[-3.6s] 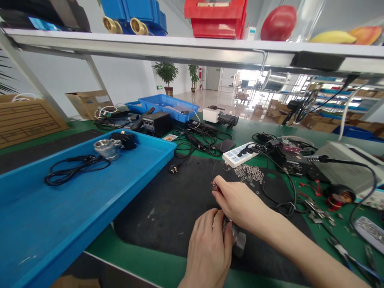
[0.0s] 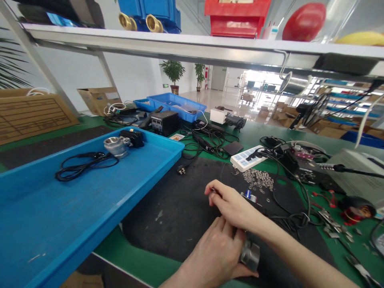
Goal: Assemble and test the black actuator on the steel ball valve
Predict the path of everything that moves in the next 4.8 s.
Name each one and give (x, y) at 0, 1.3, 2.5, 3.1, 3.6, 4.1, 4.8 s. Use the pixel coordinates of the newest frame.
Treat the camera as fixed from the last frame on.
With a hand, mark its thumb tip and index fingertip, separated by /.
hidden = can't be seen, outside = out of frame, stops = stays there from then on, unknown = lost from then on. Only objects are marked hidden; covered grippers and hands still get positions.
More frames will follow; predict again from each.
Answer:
black actuator on steel ball valve: (248, 232) (244, 223) (247, 220) (249, 225) (247, 223) (263, 224) (261, 208)
small steel wrench: (213, 192) (257, 220) hidden (264, 233) (278, 267) (268, 260) (268, 260)
left hand: (257, 282)/(245, 227) (261, 281)/(243, 232) (254, 271)/(241, 228) (262, 282)/(244, 235) (267, 219)/(236, 202) (266, 238)/(239, 201) (262, 232)/(250, 179)
right hand: (212, 196)/(205, 196) (262, 209)/(257, 211) unknown

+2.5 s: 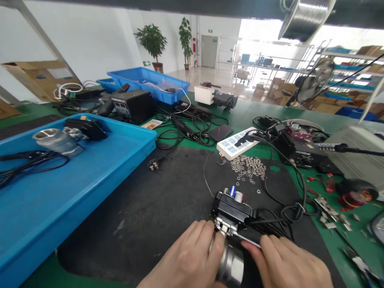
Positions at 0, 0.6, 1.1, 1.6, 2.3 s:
black actuator on steel ball valve: (230, 226) (230, 236) (229, 232) (245, 251) (246, 215)
small steel wrench: hidden (250, 244) (266, 278) (255, 269) (255, 269)
left hand: outside/(221, 237) outside/(224, 249) (254, 229)/(217, 204) (249, 265)/(206, 226) (246, 254)/(231, 179)

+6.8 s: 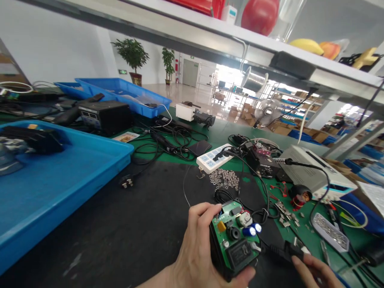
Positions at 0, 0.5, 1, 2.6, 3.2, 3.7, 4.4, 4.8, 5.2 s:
black actuator on steel ball valve: (235, 238) (231, 226) (234, 220) (232, 220) (228, 217) (228, 222) (229, 228) stops
black actuator power plug with cord: hidden (227, 148) (211, 157) (211, 161) stops
left hand: (243, 265)/(218, 208) (246, 268)/(209, 199) (218, 234)/(211, 204) (239, 260)/(208, 192) (234, 250)/(214, 187) (241, 267)/(220, 191) (242, 271)/(220, 192) (242, 272)/(220, 194) (241, 268)/(218, 193)

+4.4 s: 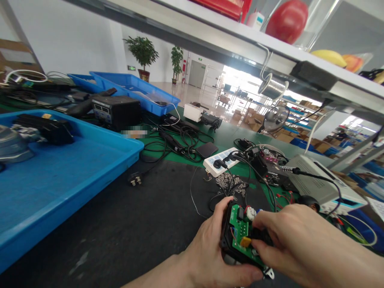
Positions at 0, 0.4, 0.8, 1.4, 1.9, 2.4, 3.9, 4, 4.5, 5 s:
black actuator on steel ball valve: (244, 237) (244, 236) (244, 234) (244, 232) (243, 230) (238, 220) (219, 231) (222, 230) (235, 232) (253, 234)
left hand: (260, 285)/(234, 198) (260, 286)/(232, 199) (259, 281)/(231, 198) (259, 278)/(230, 197) (258, 276)/(229, 197) (248, 234)/(225, 192) (218, 230)/(219, 202) (220, 226)/(221, 201) unknown
right hand: (260, 241)/(266, 244) (261, 241)/(264, 245) (261, 241)/(263, 244) (258, 236)/(259, 244) (260, 238)/(258, 241) (272, 216)/(269, 209) (278, 229)/(274, 233) (277, 229)/(273, 232) (276, 239)/(271, 238) (277, 242)/(271, 239)

